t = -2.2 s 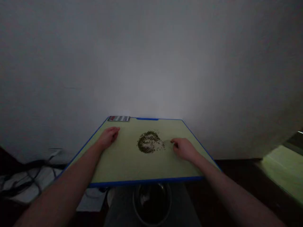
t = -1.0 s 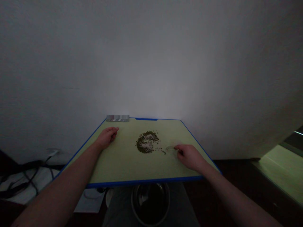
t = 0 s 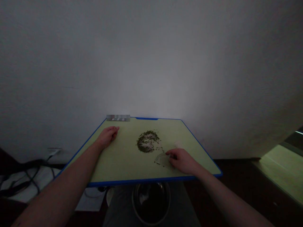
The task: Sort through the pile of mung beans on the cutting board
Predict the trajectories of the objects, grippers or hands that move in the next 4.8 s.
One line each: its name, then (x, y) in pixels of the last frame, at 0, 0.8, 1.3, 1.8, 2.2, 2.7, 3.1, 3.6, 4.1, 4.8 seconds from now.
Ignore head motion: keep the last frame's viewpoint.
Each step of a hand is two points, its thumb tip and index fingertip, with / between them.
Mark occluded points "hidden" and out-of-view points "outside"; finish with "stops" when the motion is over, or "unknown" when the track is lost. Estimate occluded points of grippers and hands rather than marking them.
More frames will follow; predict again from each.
clear plastic semicircular scraper: (163, 160) (168, 172) (165, 173) (160, 168) (155, 163) (165, 172) (172, 151) (171, 151) (170, 151) (166, 161)
right hand: (172, 160)/(165, 156) (177, 171)/(168, 167) (174, 171)/(165, 166) (170, 168)/(161, 164) (164, 161)/(156, 158) (175, 170)/(167, 165) (180, 152)/(175, 148) (179, 152)/(174, 148) (178, 152)/(173, 148) (174, 160)/(168, 155)

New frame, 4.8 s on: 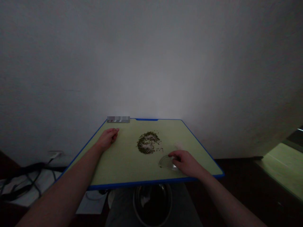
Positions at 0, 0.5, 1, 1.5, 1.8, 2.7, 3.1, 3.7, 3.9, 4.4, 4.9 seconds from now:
clear plastic semicircular scraper: (167, 162) (170, 173) (167, 172) (169, 156) (175, 153) (177, 151) (173, 150) (175, 152) (170, 154) (171, 153) (175, 150)
right hand: (175, 161)/(168, 156) (178, 171)/(170, 168) (177, 171)/(169, 167) (175, 160)/(171, 152) (182, 156)/(178, 149) (183, 152)/(180, 147) (179, 153)/(175, 146) (181, 154)/(178, 148) (178, 157)/(174, 151) (177, 155)/(173, 149) (181, 153)/(178, 146)

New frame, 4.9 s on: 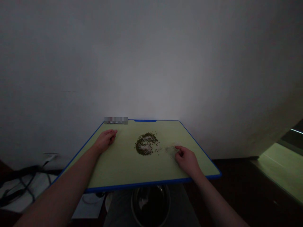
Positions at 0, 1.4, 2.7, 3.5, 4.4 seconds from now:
clear plastic semicircular scraper: (172, 151) (166, 151) (169, 158) (162, 154) (169, 152)
right hand: (179, 153)/(175, 147) (174, 153)/(171, 147) (176, 158)/(172, 152) (169, 156)/(165, 150) (176, 154)/(172, 148)

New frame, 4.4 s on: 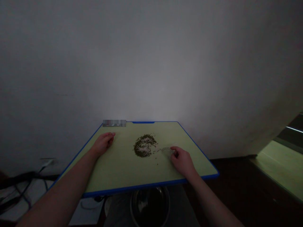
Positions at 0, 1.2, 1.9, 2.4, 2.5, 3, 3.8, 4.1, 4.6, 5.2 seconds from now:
clear plastic semicircular scraper: (168, 153) (167, 149) (164, 149) (169, 150) (166, 149) (170, 147) (173, 147) (168, 147) (165, 133) (162, 137)
right hand: (174, 155)/(170, 149) (174, 151)/(170, 145) (171, 151)/(167, 146) (175, 152)/(172, 147) (173, 152)/(169, 146) (175, 150)/(172, 143) (178, 149)/(175, 144) (173, 148)/(171, 142) (169, 130)/(167, 131) (165, 135)/(161, 135)

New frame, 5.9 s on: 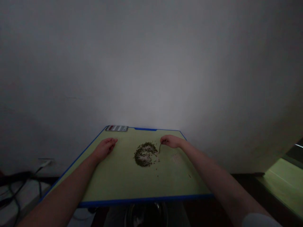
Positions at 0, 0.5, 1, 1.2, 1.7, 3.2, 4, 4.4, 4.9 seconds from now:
clear plastic semicircular scraper: (160, 148) (167, 154) (161, 145) (161, 148) (166, 146) (167, 164) (181, 148) (173, 150) (168, 157)
right hand: (164, 144)/(161, 145) (169, 149)/(166, 151) (166, 141)/(163, 142) (165, 144)/(162, 145) (170, 144)/(167, 145) (176, 166)/(169, 159) (186, 152)/(182, 144) (180, 150)/(177, 151) (177, 157)/(171, 155)

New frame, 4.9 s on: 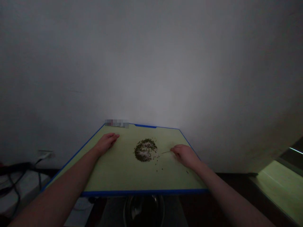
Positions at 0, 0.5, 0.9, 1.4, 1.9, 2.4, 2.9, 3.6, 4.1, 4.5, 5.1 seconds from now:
clear plastic semicircular scraper: (167, 153) (164, 159) (168, 161) (163, 161) (160, 163) (168, 168) (163, 178) (158, 177) (156, 176) (149, 181) (164, 166)
right hand: (176, 153)/(170, 151) (173, 158)/(168, 157) (175, 165)/(170, 162) (172, 164)/(166, 162) (169, 165)/(163, 162) (175, 168)/(170, 163) (170, 176)/(164, 170) (166, 174)/(159, 169) (163, 175)/(157, 169) (158, 178)/(149, 174) (172, 168)/(167, 162)

